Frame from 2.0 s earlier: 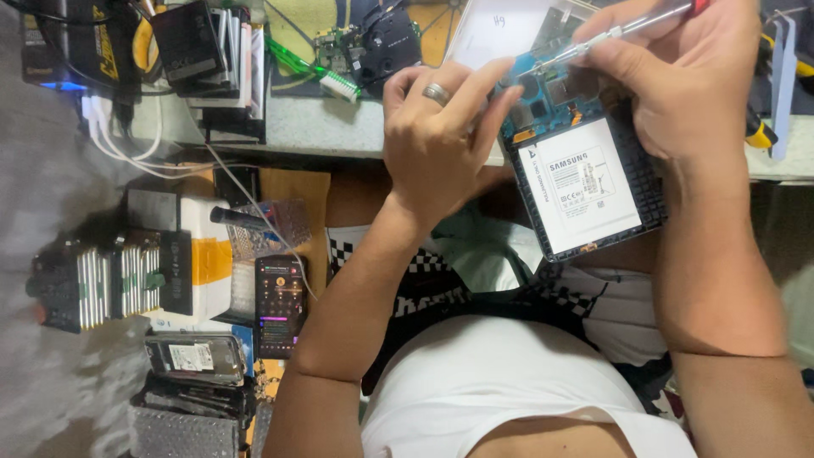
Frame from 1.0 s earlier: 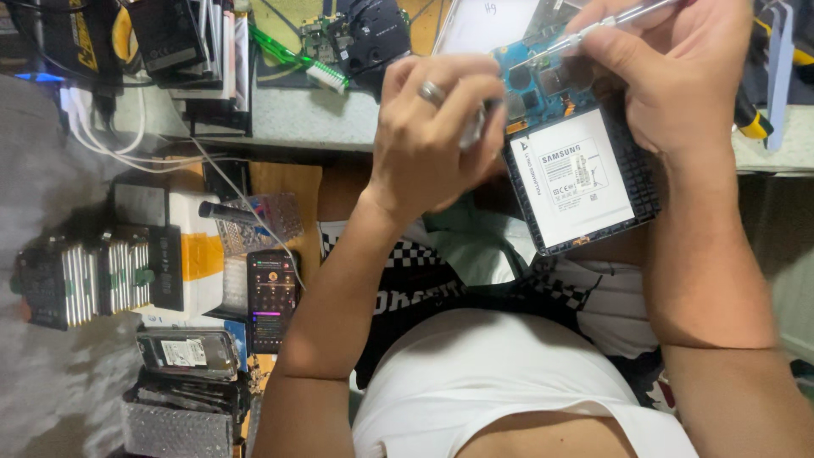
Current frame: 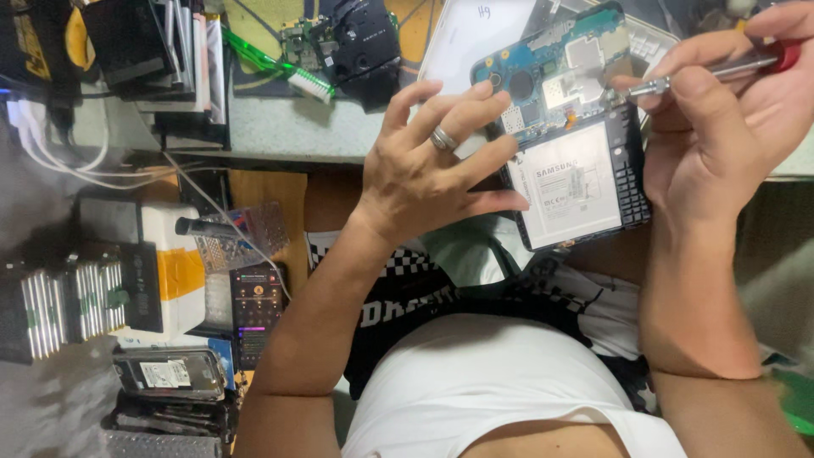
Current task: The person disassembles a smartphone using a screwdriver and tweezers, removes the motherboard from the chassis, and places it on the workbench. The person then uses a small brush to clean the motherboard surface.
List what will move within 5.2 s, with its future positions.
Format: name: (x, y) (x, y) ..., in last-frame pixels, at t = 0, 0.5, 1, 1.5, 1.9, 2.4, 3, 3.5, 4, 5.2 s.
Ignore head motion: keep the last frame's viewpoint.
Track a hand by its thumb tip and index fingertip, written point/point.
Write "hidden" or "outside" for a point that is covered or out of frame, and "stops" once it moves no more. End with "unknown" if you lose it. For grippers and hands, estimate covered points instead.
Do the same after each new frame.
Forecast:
Samsung device chassis with white battery: (560, 131) (564, 136) (565, 130) (565, 132) (559, 132) (556, 134) (554, 129) (562, 125) (570, 121) (577, 124)
blue motherboard: (555, 74) (557, 81) (555, 72) (547, 76) (543, 71) (541, 73) (536, 71) (538, 69) (548, 62) (552, 63)
silver screwdriver with red cap: (700, 76) (696, 87) (751, 96) (737, 97) (679, 108) (667, 102) (599, 109) (602, 95) (703, 45) (790, 7)
left hand: (526, 203)/(504, 143) (533, 208)/(481, 158) (531, 200)/(480, 154) (534, 198)/(480, 153) (539, 192)/(481, 146) (526, 177)/(493, 140) (525, 176)/(484, 138) (530, 176)/(498, 114) stops
right hand: (688, 81)/(744, 45) (707, 77)/(742, 59) (726, 107)/(753, 93) (729, 95)/(757, 85) (647, 135)/(720, 87) (641, 130)/(702, 80) (570, 123)/(625, 77) (579, 110)/(630, 59) (665, 62)/(673, 53) (755, 22)/(740, 34)

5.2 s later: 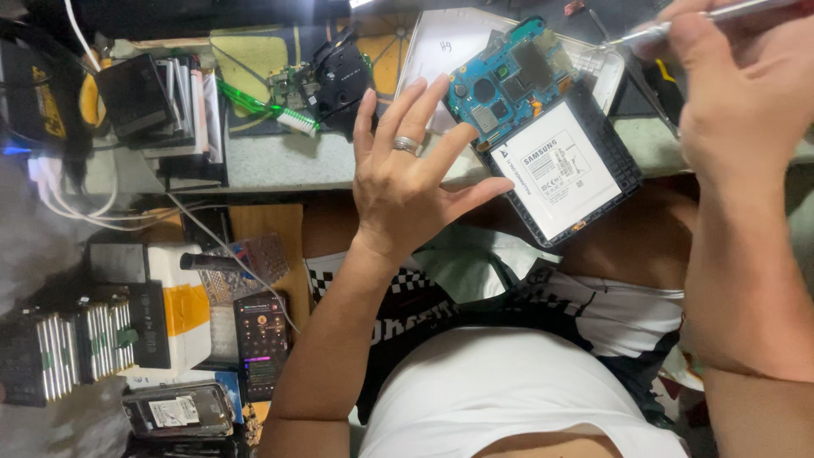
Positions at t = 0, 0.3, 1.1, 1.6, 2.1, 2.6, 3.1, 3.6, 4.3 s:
blue motherboard: (513, 83) (511, 84) (511, 81) (513, 85) (513, 82) (513, 81) (515, 77) (514, 82) (528, 89)
silver screwdriver with red cap: (712, 17) (593, 3) (572, 8) (563, 8) (555, 8) outside (732, 122) (656, 179) (614, 223)
left hand: (511, 183)/(470, 134) (510, 184)/(469, 136) (511, 185)/(470, 133) (511, 183)/(470, 134) (512, 182)/(468, 133) (513, 184)/(469, 134) (514, 179)/(466, 134) (510, 153)/(461, 57) (513, 161)/(503, 52)
right hand: (685, 32)/(675, 43) outside/(640, 1) outside unknown

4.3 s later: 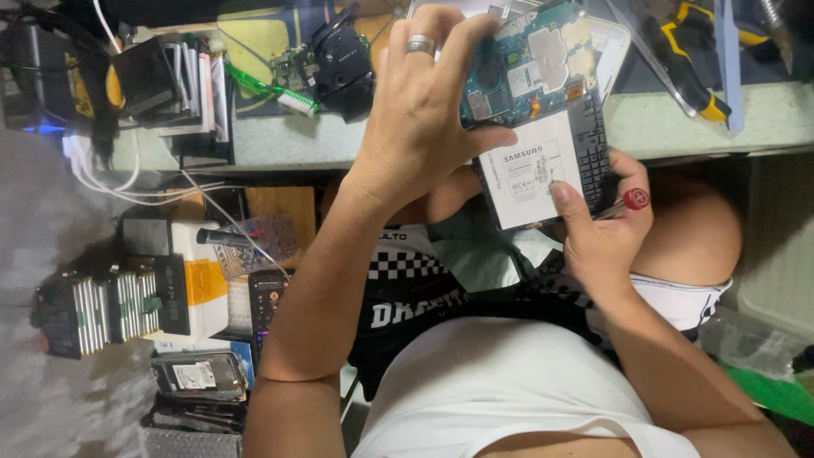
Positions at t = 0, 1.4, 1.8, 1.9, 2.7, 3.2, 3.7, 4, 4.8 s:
Samsung device chassis with white battery: (532, 122) (531, 106) (522, 107) (523, 104) (519, 110) stops
blue motherboard: (527, 64) (534, 49) (527, 47) (529, 46) (529, 57) (536, 61) (539, 65) (539, 59) (542, 56)
silver screwdriver with red cap: (619, 207) (598, 202) (645, 159) (701, 102) (685, 24) outside outside outside outside
left hand: (510, 140)/(490, 24) (514, 124)/(445, 6) (505, 115)/outside (504, 110)/outside (508, 117)/(461, 6) (515, 116)/(459, 4) (514, 118)/(463, 8) (514, 114)/(462, 7) (508, 117)/(464, 17)
right hand: (560, 184)/(593, 158) (556, 184)/(563, 183) (593, 156)/(602, 154) (614, 96)/(632, 87) (600, 31)/(628, 17) (596, 18)/(631, 15) (602, 16)/(633, 21) (601, 11)/(633, 25) (615, 12)/(648, 14)

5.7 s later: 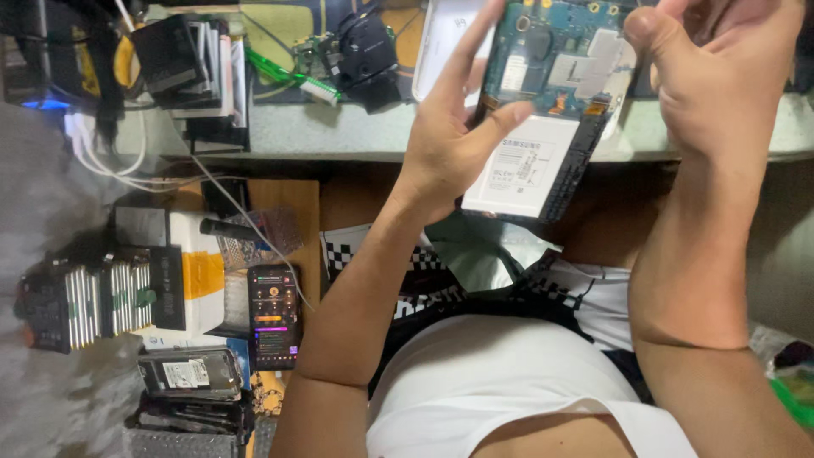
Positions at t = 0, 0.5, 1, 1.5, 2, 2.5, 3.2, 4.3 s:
Samsung device chassis with white battery: (538, 109) (532, 114) (533, 114) (539, 114) (539, 124) (537, 126) (537, 126) (532, 123)
blue motherboard: (561, 57) (562, 67) (562, 66) (569, 67) (565, 75) (559, 75) (558, 72) (525, 86)
silver screwdriver with red cap: (715, 15) (725, 28) (725, 26) (739, 44) (718, 46) (639, 52) (612, 60) hidden
left hand: (522, 120)/(489, 18) (513, 113)/(498, 27) (513, 113)/(499, 26) (516, 114)/(501, 41) (508, 117)/(505, 48) (509, 112)/(501, 53) (503, 96)/(506, 56) (494, 91)/(499, 44)
right hand: (633, 26)/(661, 32) (631, 32)/(655, 53) (638, 29)/(664, 46) (646, 38)/(685, 38) (654, 31)/(656, 38) (651, 54)/(639, 62) (603, 76)/(618, 67) (531, 69)/(545, 67)

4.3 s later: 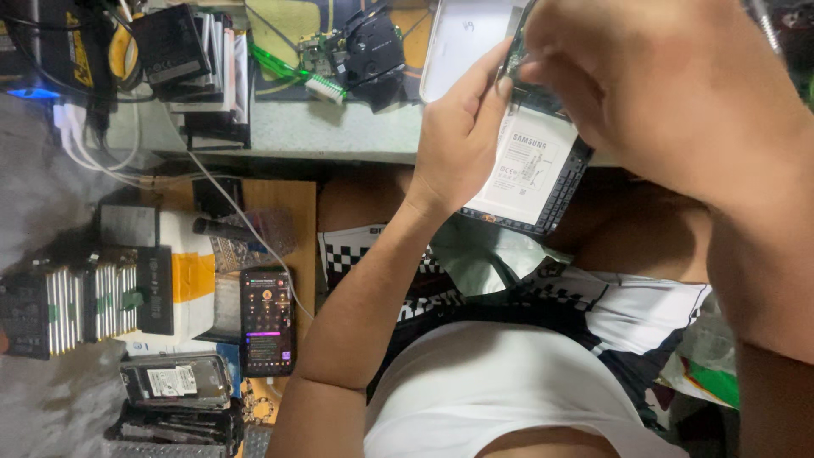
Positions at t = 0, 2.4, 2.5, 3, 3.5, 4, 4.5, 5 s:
Samsung device chassis with white battery: (542, 117) (524, 96) (526, 93) (527, 97) (527, 101) (526, 88) (531, 85) (531, 74)
blue motherboard: (537, 79) (523, 73) (523, 69) (525, 61) (528, 52) (525, 32) (541, 26) (545, 14)
silver screwdriver with red cap: hidden hidden hidden hidden hidden outside outside (607, 12)
left hand: (505, 83)/(512, 34) (486, 54)/(484, 71) (487, 55)/(486, 69) unknown

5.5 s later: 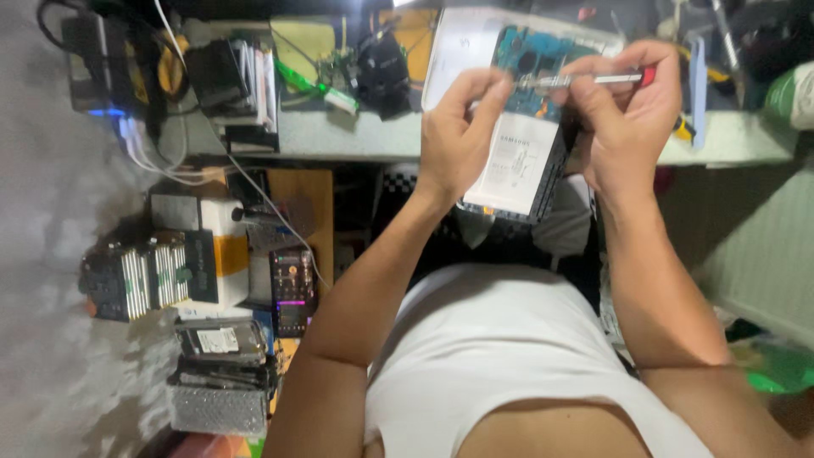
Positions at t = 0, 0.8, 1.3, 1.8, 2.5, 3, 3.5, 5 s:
Samsung device chassis with white battery: (524, 123) (532, 124) (531, 138) (503, 120) (497, 108) stops
blue motherboard: (538, 74) (548, 70) (562, 97) (520, 71) (512, 59) (512, 59) (511, 53) (506, 75)
silver screwdriver with red cap: (585, 80) (572, 83) (631, 23) hidden hidden hidden hidden hidden
left hand: (503, 92)/(506, 78) (525, 116)/(511, 69) (517, 134)/(517, 73) (474, 114)/(465, 57) (473, 107)/(451, 33) (475, 104)/(447, 30) (476, 107)/(452, 37) (462, 102)/(470, 77)
right hand: (578, 82)/(621, 71) (571, 82)/(607, 68) (629, 23)/(660, 14) (579, 57)/(570, 50) (580, 93)/(585, 78) (573, 72)/(579, 37) (573, 51)/(589, 37) (576, 96)/(584, 89)

